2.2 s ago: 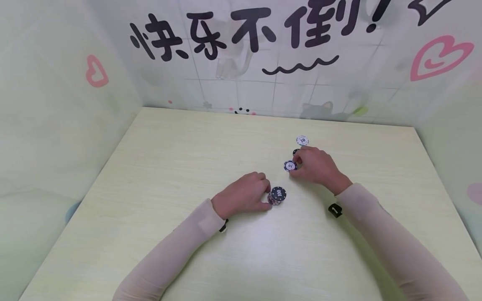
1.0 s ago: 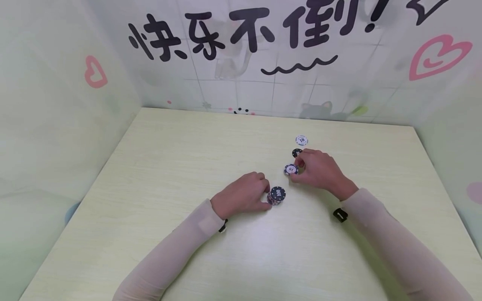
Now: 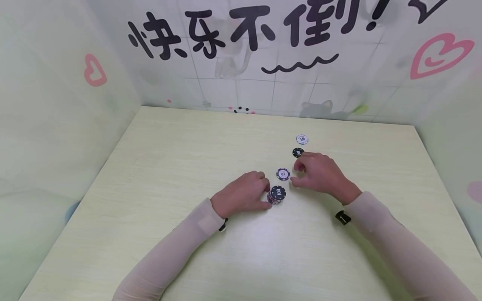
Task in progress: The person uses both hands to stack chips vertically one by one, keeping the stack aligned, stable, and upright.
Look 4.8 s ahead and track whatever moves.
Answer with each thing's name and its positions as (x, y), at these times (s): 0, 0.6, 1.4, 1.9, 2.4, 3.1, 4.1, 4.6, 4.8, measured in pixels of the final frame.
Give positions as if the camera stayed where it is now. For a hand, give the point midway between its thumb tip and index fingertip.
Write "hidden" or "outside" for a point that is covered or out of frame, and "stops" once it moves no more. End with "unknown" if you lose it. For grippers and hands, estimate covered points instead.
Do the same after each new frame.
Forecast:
white poker chip with dark blue rim: (283, 174) (283, 174) (283, 174) (283, 174) (286, 174) (287, 175) (281, 190) stops
right hand: (288, 175) (282, 176) (278, 176) (278, 176) (280, 175) (282, 175) (276, 192) (275, 192) (277, 186)

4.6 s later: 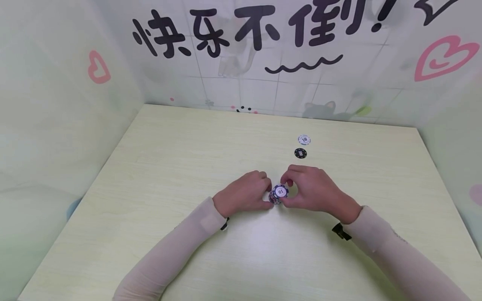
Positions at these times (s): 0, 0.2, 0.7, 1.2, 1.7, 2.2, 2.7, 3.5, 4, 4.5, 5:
black poker chip: (300, 153) (300, 153) (300, 153) (300, 153) (300, 153) (301, 152) (302, 152) (305, 157) (303, 162) (297, 169) (292, 178)
right hand: (277, 192) (279, 186) (297, 164) (300, 157) (296, 154) (295, 154) (295, 155) (299, 159) (296, 165) (292, 171) (287, 180)

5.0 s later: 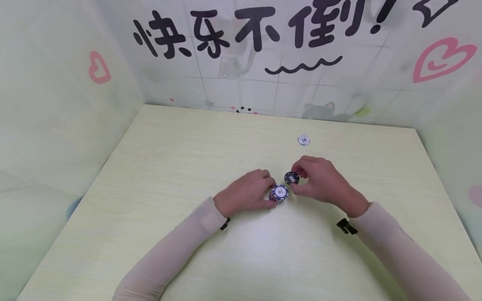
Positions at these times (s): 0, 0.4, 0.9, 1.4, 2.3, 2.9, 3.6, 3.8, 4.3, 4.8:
black poker chip: (291, 178) (286, 186) (282, 190) stops
right hand: (286, 180) (281, 188) (277, 191) (276, 192) (292, 169) (303, 151) (299, 143) stops

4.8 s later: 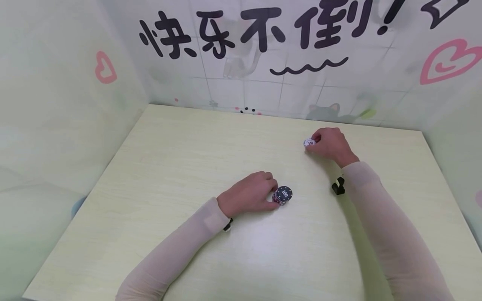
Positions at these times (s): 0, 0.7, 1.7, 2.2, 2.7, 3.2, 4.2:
white poker chip marked 10: (310, 143) (311, 151) (307, 165) (304, 171) (302, 176) (300, 181) (293, 188)
right hand: (304, 144) (305, 153) (300, 167) (297, 172) (295, 177) (292, 183) (286, 190)

